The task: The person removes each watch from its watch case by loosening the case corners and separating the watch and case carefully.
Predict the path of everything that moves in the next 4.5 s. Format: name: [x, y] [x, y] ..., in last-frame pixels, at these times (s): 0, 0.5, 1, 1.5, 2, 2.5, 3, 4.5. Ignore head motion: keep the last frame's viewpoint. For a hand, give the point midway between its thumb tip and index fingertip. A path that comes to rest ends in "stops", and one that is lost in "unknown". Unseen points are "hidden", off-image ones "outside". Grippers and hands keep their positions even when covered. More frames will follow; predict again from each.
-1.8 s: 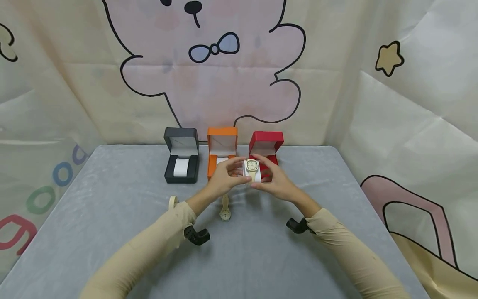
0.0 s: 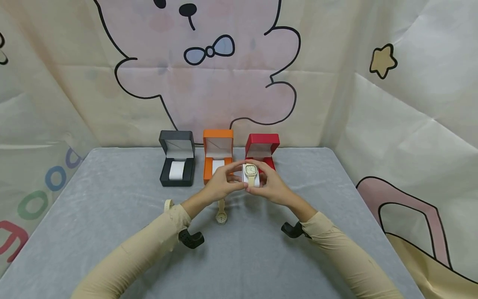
white watch cushion: [251, 176] [248, 176] [245, 177] [242, 177] [240, 175] stops
left hand: [250, 173] [248, 174] [246, 174] [243, 174] [241, 173] [238, 174] stops

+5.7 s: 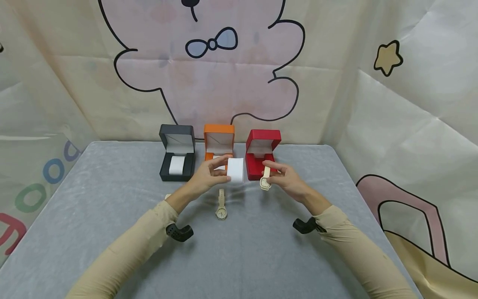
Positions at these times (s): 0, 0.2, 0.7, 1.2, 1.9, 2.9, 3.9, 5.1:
cream square-faced watch: [265, 181] [268, 184] [270, 188] [274, 195] [275, 208] stops
white watch cushion: [235, 170] [236, 171] [242, 172] [243, 172] [246, 172] [246, 173] [250, 171] [256, 163]
left hand: [235, 168] [235, 170] [242, 169] [242, 169] [245, 170] [245, 170] [249, 169] [256, 159]
right hand: [268, 171] [270, 173] [273, 178] [275, 185] [276, 197] [272, 200] [275, 198] [283, 188]

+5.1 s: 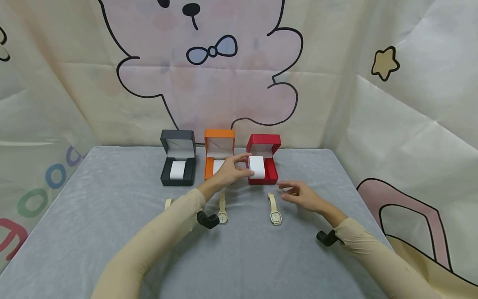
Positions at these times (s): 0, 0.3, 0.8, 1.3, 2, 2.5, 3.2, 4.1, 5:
left hand: [256, 163] [259, 162] [260, 160] [260, 158] [265, 162] [266, 164] [264, 164] [266, 165] [268, 166]
right hand: [283, 192] [286, 190] [290, 183] [291, 180] stops

